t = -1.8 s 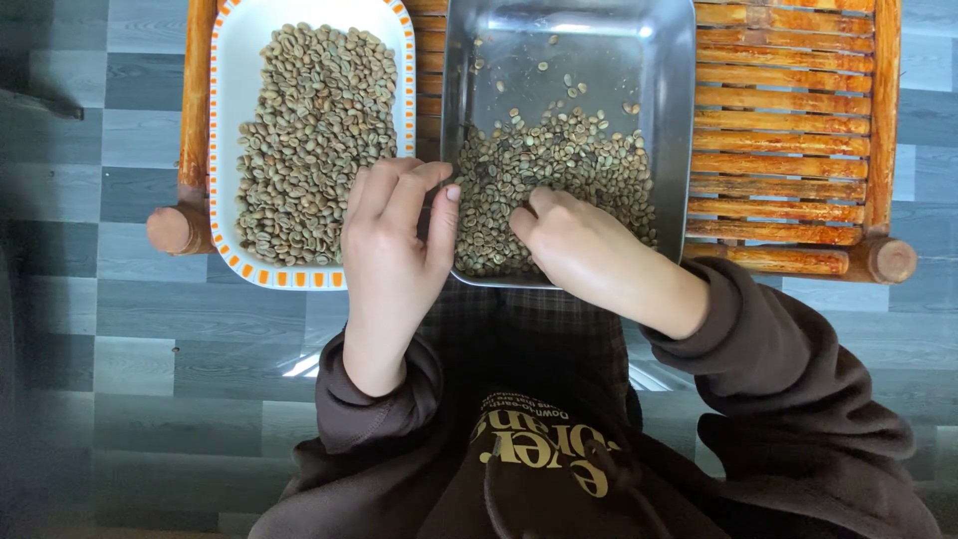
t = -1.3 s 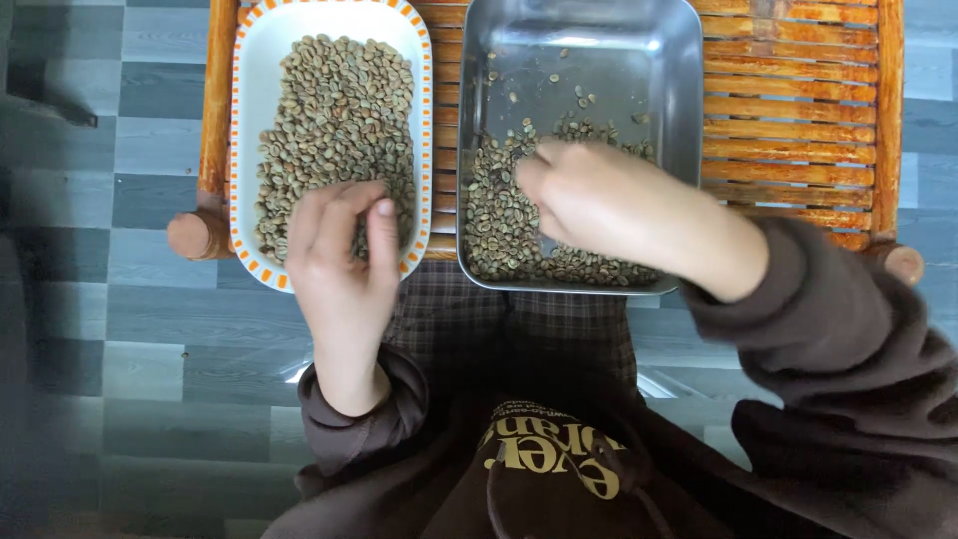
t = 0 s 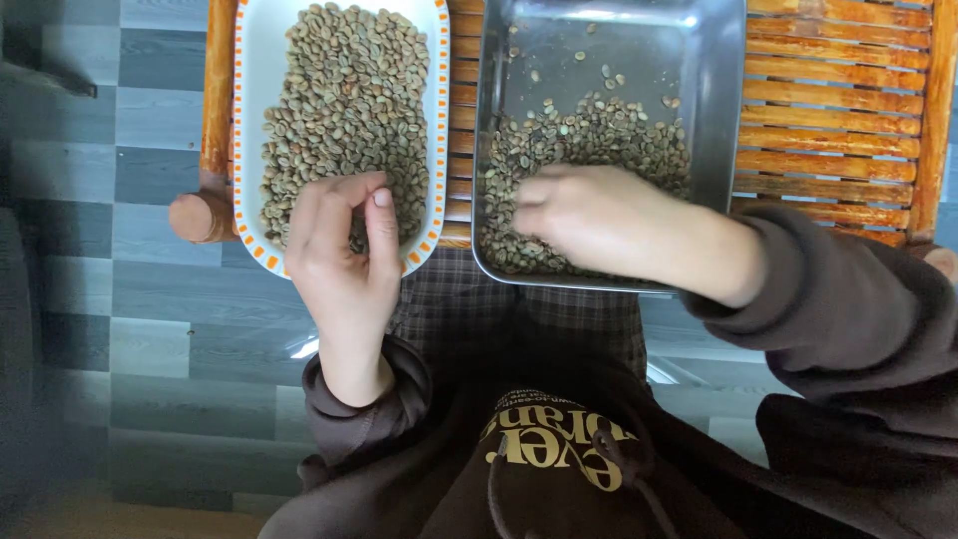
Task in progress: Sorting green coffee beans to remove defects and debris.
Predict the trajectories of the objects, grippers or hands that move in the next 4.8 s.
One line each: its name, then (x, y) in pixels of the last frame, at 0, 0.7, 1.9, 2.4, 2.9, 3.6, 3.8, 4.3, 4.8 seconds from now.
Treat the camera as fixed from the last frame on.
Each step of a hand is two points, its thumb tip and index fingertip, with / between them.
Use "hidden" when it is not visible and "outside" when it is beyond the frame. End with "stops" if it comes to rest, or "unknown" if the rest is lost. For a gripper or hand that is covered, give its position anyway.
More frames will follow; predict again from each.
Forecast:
left hand: (376, 187)/(386, 180) (424, 177)/(436, 172) (528, 222)/(545, 208) (386, 168)/(388, 125) (557, 238)/(562, 233) (569, 191)/(563, 143) (526, 180)/(566, 174) (301, 177)/(332, 124) (223, 214)/(257, 174)
right hand: (551, 226)/(526, 223) (522, 202)/(509, 201) (608, 237)/(595, 235) (591, 237)/(594, 245) (634, 221)/(617, 227) (626, 193)/(615, 200) (582, 196)/(558, 199) (600, 227)/(589, 190) (597, 242)/(570, 242)

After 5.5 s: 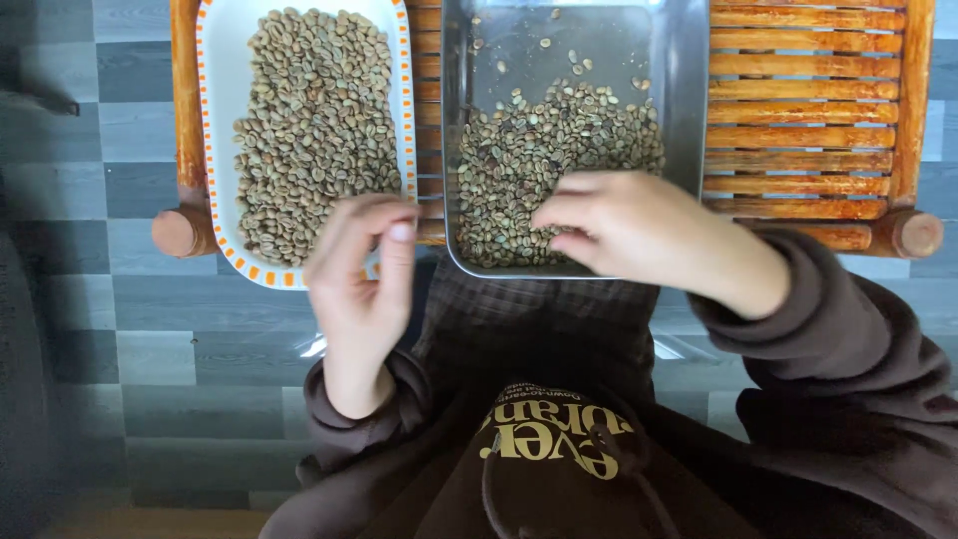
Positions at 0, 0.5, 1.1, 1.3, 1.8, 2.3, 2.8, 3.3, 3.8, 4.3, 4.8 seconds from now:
left hand: (403, 218)/(422, 213) (537, 238)/(537, 229) (524, 226)/(547, 223) (542, 213)/(564, 197) (510, 190)/(519, 139) (499, 186)/(527, 165) (485, 187)/(499, 173) (472, 185)/(483, 176) (502, 220)/(505, 225) (516, 228)/(511, 223) (353, 170)/(360, 150)
right hand: (559, 236)/(547, 226) (571, 232)/(570, 232) (604, 214)/(573, 212) (605, 201)/(572, 184) (623, 201)/(598, 149) (607, 188)/(575, 168) (553, 218)/(552, 222) (534, 213)/(524, 222) (540, 251)/(541, 242) (560, 221)/(557, 223) (605, 176)/(597, 173)

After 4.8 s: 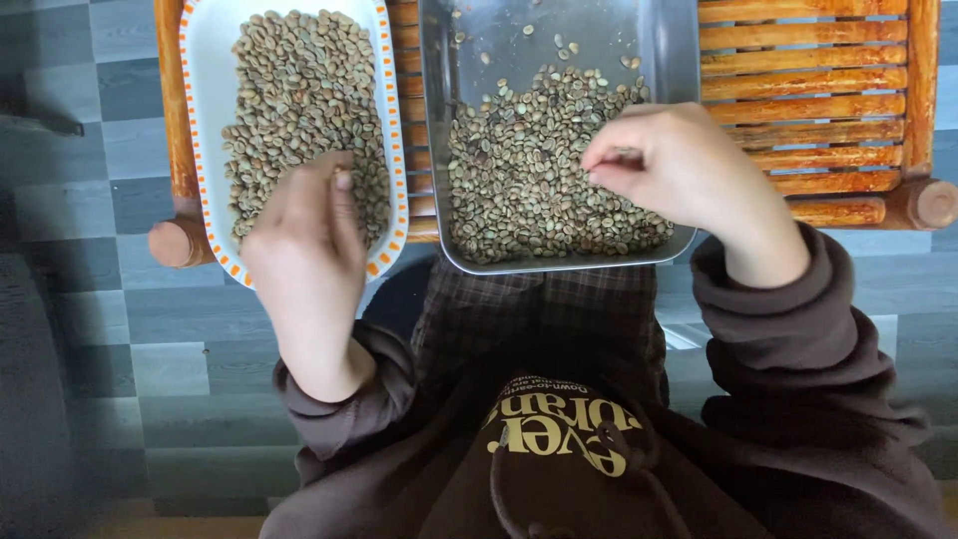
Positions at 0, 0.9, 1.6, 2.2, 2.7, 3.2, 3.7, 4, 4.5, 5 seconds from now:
left hand: (338, 180)/(343, 160) (396, 193)/(409, 193) (302, 187)/(309, 173) (290, 209)/(290, 194) (352, 193)/(353, 182) (538, 211)/(548, 186) (481, 177)/(504, 149) (350, 154)/(328, 121) (535, 219)/(550, 208) (514, 204)/(524, 195)
right hand: (595, 171)/(587, 169) (587, 178)/(582, 173) (583, 175)/(577, 179) (460, 122)/(431, 101) (588, 150)/(574, 156) (597, 185)/(586, 170) (574, 204)/(553, 202) (564, 213)/(552, 210) (609, 186)/(600, 185) (618, 193)/(601, 191)

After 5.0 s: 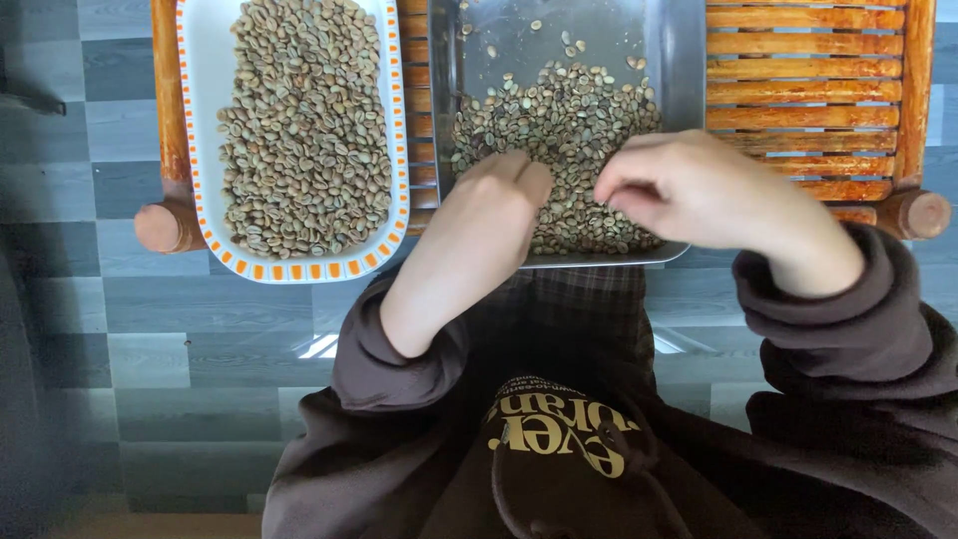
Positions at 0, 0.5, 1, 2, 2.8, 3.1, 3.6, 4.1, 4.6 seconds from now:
left hand: (521, 208)/(531, 199) (540, 196)/(554, 192) (496, 174)/(521, 169) (496, 167)/(510, 170) (294, 158)/(291, 171) (213, 159)/(186, 148) (128, 236)/(87, 223) (223, 198)/(211, 188) (292, 195)/(294, 186)
right hand: (620, 202)/(604, 199) (609, 194)/(603, 202) (565, 228)/(558, 217) (565, 219)/(567, 219) (549, 213)/(549, 217) (522, 145)/(518, 164) (480, 213)/(460, 207) (603, 194)/(578, 191) (561, 225)/(531, 228)

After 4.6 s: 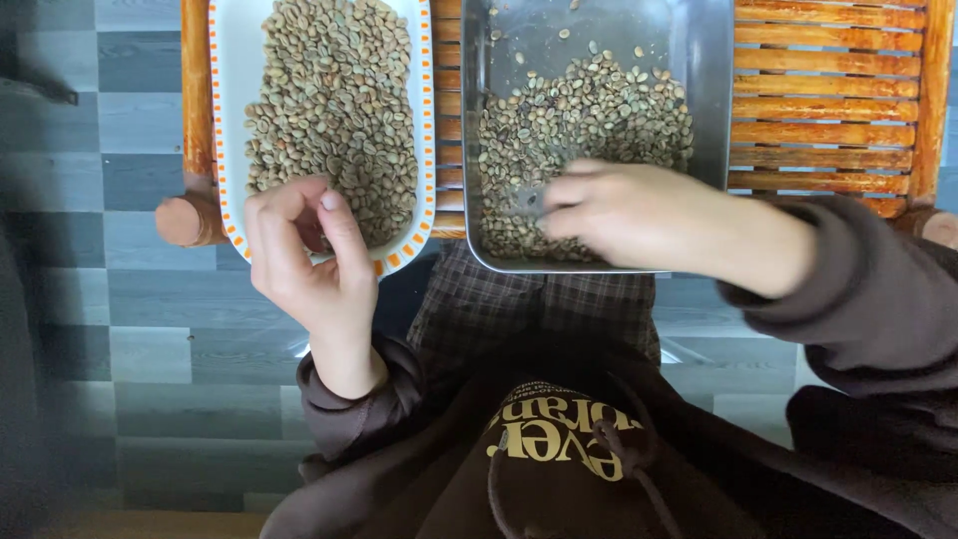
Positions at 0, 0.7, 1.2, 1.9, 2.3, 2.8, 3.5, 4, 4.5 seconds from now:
left hand: (329, 187)/(329, 179) (600, 220)/(616, 196) (545, 198)/(549, 192) (532, 164)/(525, 167) (411, 143)/(399, 164) (418, 141)/(386, 106) (566, 219)/(573, 206) (550, 168)/(553, 176) (549, 218)/(557, 211)
right hand: (584, 228)/(554, 230) (684, 168)/(657, 155) (659, 185)/(649, 191) (636, 172)/(626, 174) (585, 184)/(578, 177) (585, 188)/(576, 189) (639, 200)/(624, 195) (601, 233)/(596, 219) (604, 222)/(596, 212)

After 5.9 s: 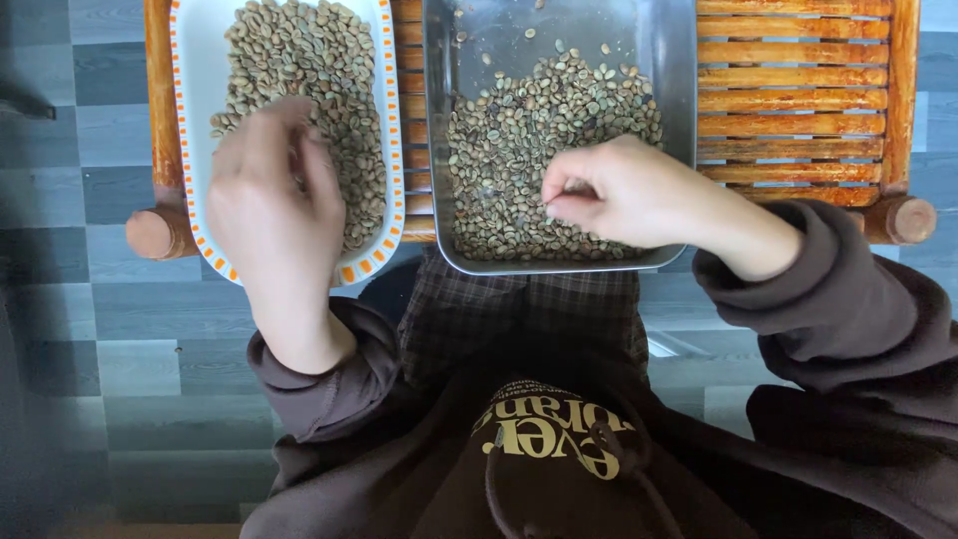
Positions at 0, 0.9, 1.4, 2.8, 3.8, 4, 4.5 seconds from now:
left hand: (303, 141)/(309, 105) (59, 265)/(50, 253) (357, 208)/(363, 187) (466, 194)/(470, 165) (556, 213)/(562, 211) (531, 200)/(544, 194) (393, 188)/(390, 147)
right hand: (561, 207)/(555, 212) (417, 138)/(341, 69) (608, 237)/(582, 145) (525, 208)/(519, 203) (610, 202)/(607, 188) (615, 209)/(606, 206) (562, 213)/(568, 217)

